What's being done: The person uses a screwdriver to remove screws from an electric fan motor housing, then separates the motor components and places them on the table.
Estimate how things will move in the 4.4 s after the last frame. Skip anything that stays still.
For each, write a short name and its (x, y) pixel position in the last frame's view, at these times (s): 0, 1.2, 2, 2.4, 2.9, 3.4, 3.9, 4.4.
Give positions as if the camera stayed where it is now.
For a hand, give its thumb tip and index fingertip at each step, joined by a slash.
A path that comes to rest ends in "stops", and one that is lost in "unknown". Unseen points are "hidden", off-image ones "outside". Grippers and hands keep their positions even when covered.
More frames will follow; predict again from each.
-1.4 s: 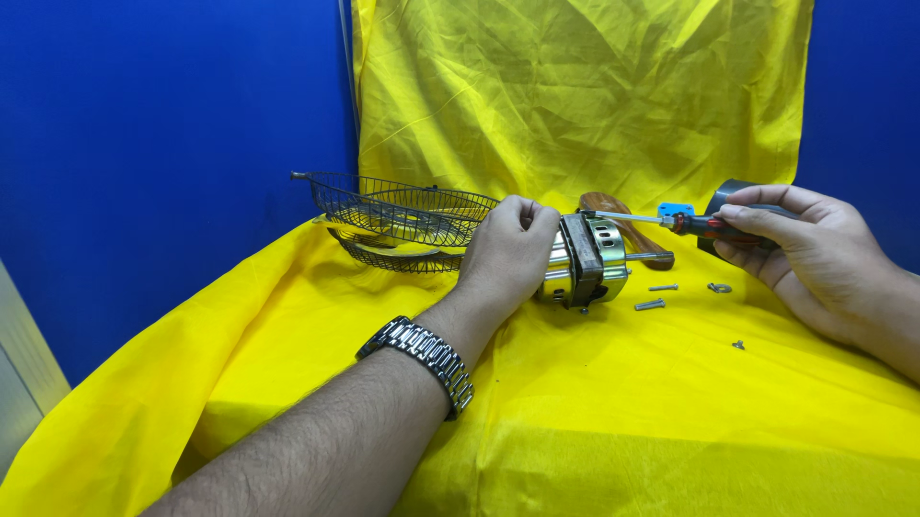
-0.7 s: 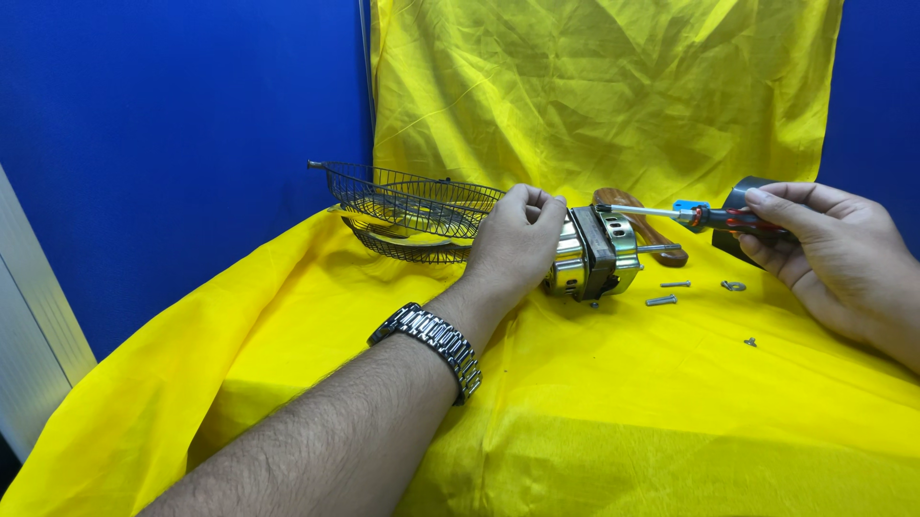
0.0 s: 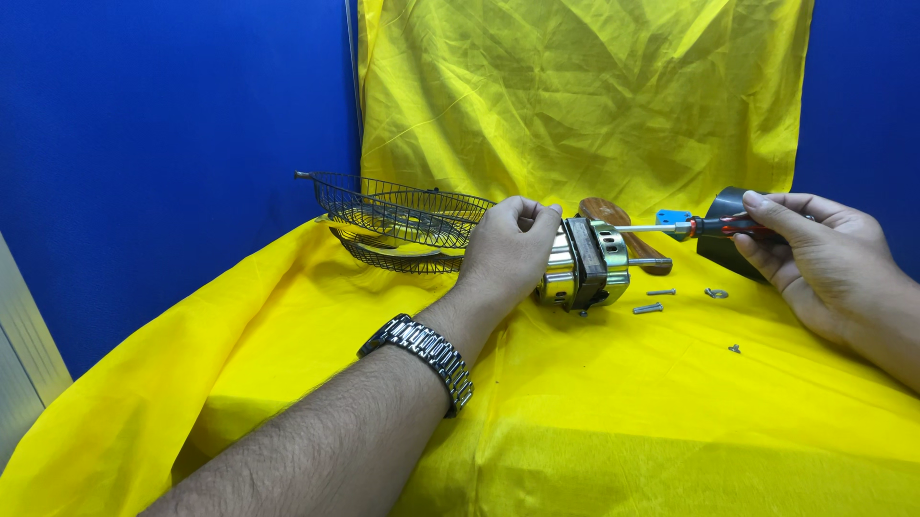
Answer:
right hand: (760, 200)/(758, 204) (784, 184)/(775, 191) (773, 186)/(763, 193) (770, 182)/(759, 192) (769, 197)/(756, 193) (771, 200)/(754, 189) (772, 197)/(757, 190) (774, 198)/(769, 184)

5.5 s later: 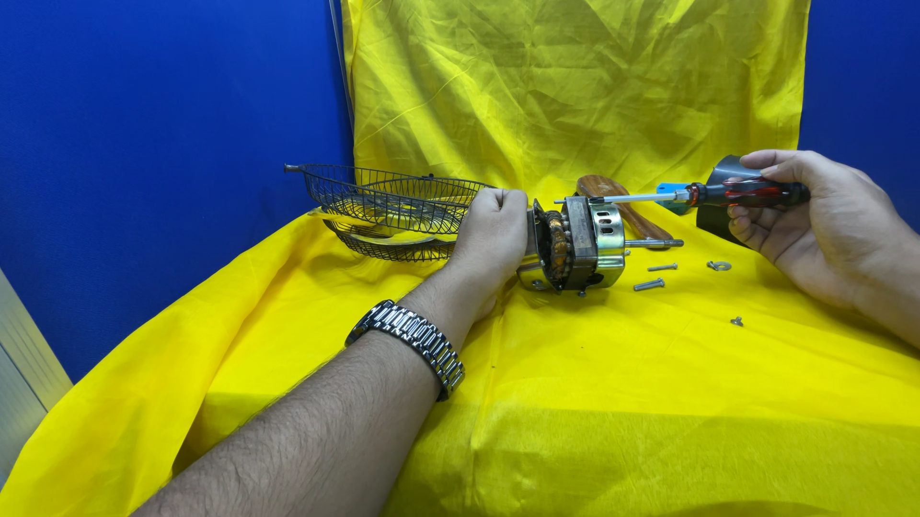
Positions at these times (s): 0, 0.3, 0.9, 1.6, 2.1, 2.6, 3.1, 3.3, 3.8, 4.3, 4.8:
red and black screwdriver: (700, 194) (700, 195) (705, 198) (712, 196) (687, 229) (663, 252) stops
brass-tinted vented motor end cover: (609, 243) (612, 241) (624, 242) (624, 242) (624, 246) (625, 246) (624, 249) (623, 248) (625, 252) (622, 254) (627, 248)
silver vented motor end cover: (533, 258) (529, 259) (528, 257) (544, 282) stops
left hand: (519, 196)/(523, 210) (506, 194)/(512, 216) (482, 190)/(483, 220) (555, 179)/(526, 202) (611, 235)/(549, 187) (596, 202)/(534, 187) (598, 210)/(550, 211) (597, 207)/(556, 211) (599, 204)/(555, 212) (605, 215)/(548, 193) (610, 220)/(545, 191)
right hand: (772, 166)/(754, 163) (773, 168)/(752, 165) (778, 166)/(759, 168) (788, 167)/(774, 169) (713, 224)/(700, 217) (687, 248)/(669, 236) (652, 213)/(642, 204) (631, 202)/(620, 205) (635, 224)/(627, 209) (627, 247)/(627, 212) (618, 280)/(608, 214)

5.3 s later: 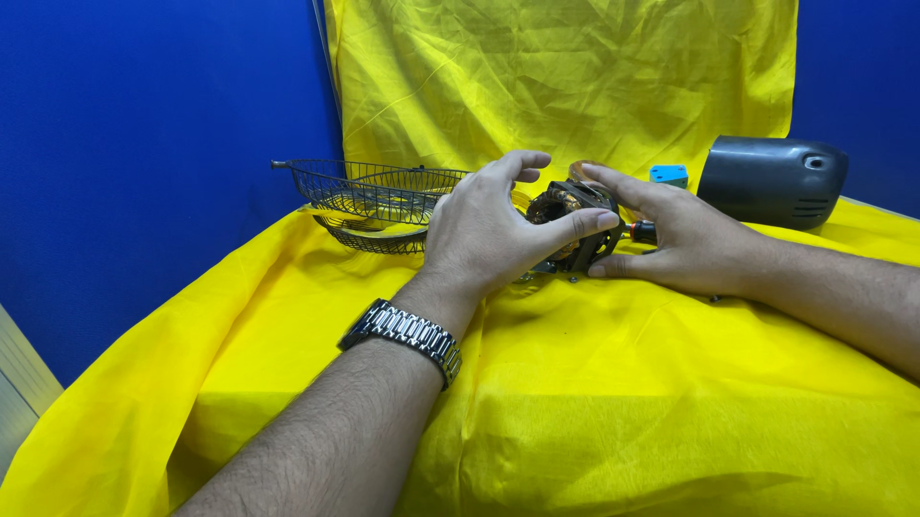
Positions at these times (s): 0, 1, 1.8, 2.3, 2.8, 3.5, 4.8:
left hand: (606, 227)/(539, 163) (614, 270)/(559, 155) (598, 264)/(563, 146) (590, 260)/(563, 156) (591, 258)/(560, 153) (593, 263)/(572, 149) (598, 268)/(573, 164)

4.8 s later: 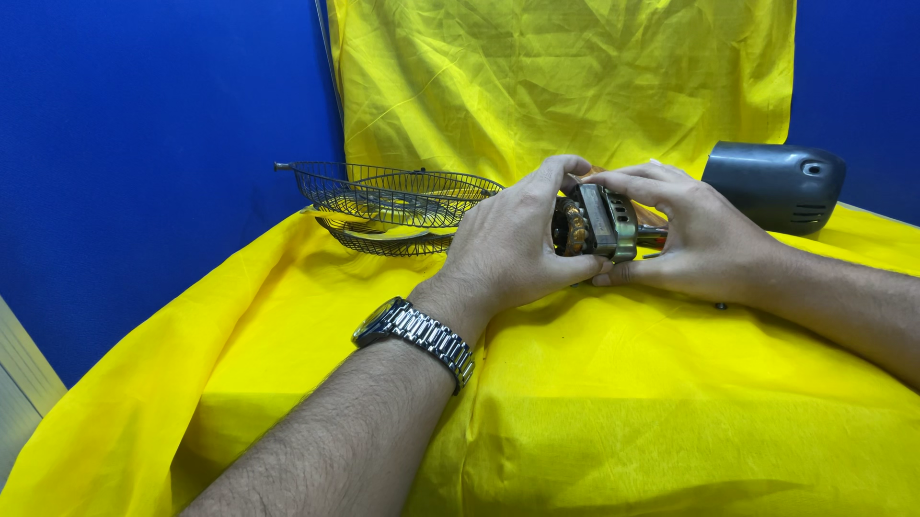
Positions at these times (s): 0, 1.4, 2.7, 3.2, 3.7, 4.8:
stator with copper windings: (588, 223) (591, 225) (585, 206) (578, 214) (565, 196) (521, 170)
brass-tinted vented motor end cover: (622, 225) (625, 226) (634, 212) (651, 192) stops
metal rotor with shaft: hidden hidden (608, 191) (630, 205) (612, 190) (596, 232)
left hand: (604, 271)/(579, 168) (607, 272)/(572, 186) (615, 210)/(583, 180) (610, 219)/(566, 180) (594, 185)/(549, 161) (552, 151)/(500, 148)
right hand: (598, 283)/(582, 178) (606, 283)/(598, 168) (627, 253)/(620, 158) (639, 237)/(663, 148) (635, 248)/(644, 151) (642, 245)/(657, 130)

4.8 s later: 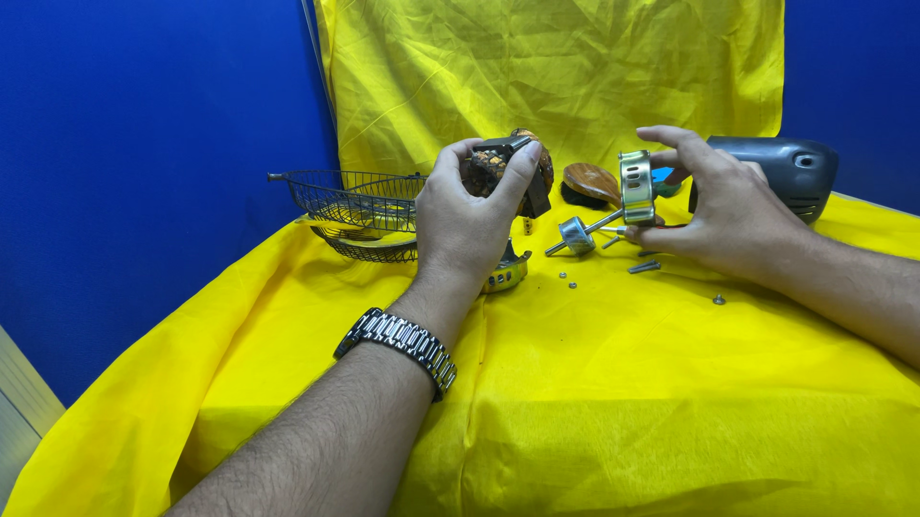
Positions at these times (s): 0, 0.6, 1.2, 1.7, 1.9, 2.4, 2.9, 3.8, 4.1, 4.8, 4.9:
stator with copper windings: (510, 174) (486, 153) (470, 150) (470, 155) (475, 155) (484, 158) (509, 169) (536, 185) (544, 193) stops
brass-tinted vented motor end cover: (637, 188) (678, 152) (681, 148) (689, 152) (690, 163) (680, 192) (680, 207) stops
dark plastic motor housing: (779, 177) (779, 177) (779, 177) (779, 177) (779, 177) (791, 169) (806, 167) (787, 175) stops
left hand: (538, 154)/(489, 153) (470, 118)/(483, 141) (454, 116)/(454, 143) (464, 123)/(450, 141) (469, 125)/(455, 141) (488, 129)/(460, 143) (526, 146)/(496, 145) (560, 167)/(527, 156) (571, 181)/(530, 162) stops
right hand: (634, 244)/(645, 129) (667, 209)/(706, 92) (685, 154)/(706, 108) (665, 197)/(709, 112) (667, 210)/(712, 117) (647, 219)/(712, 155) (627, 236)/(634, 175) (630, 243)/(629, 224) stops

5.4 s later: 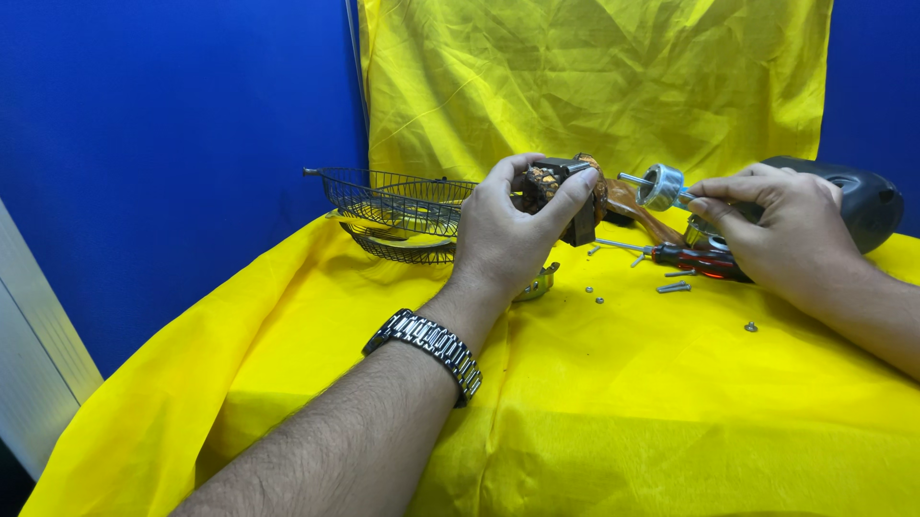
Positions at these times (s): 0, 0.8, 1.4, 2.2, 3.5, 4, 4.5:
stator with copper windings: (565, 197) (586, 212) (596, 217) (610, 224) (605, 222) (600, 218) (593, 212)
metal rotor with shaft: (661, 188) (637, 210) (638, 214) (646, 221) (661, 217) (659, 208) (653, 200)
left hand: (592, 179)/(555, 168) (615, 204)/(572, 175) (630, 218)/(580, 177) (643, 235)/(595, 185) (634, 228)/(590, 182) (632, 220)/(580, 175) (623, 211)/(571, 170)
right hand: (699, 210)/(699, 194) (679, 215)/(670, 202) (666, 225)/(663, 214) (662, 238)/(652, 219) (655, 235)/(649, 206) (699, 178)/(691, 174) (689, 229)/(718, 192)

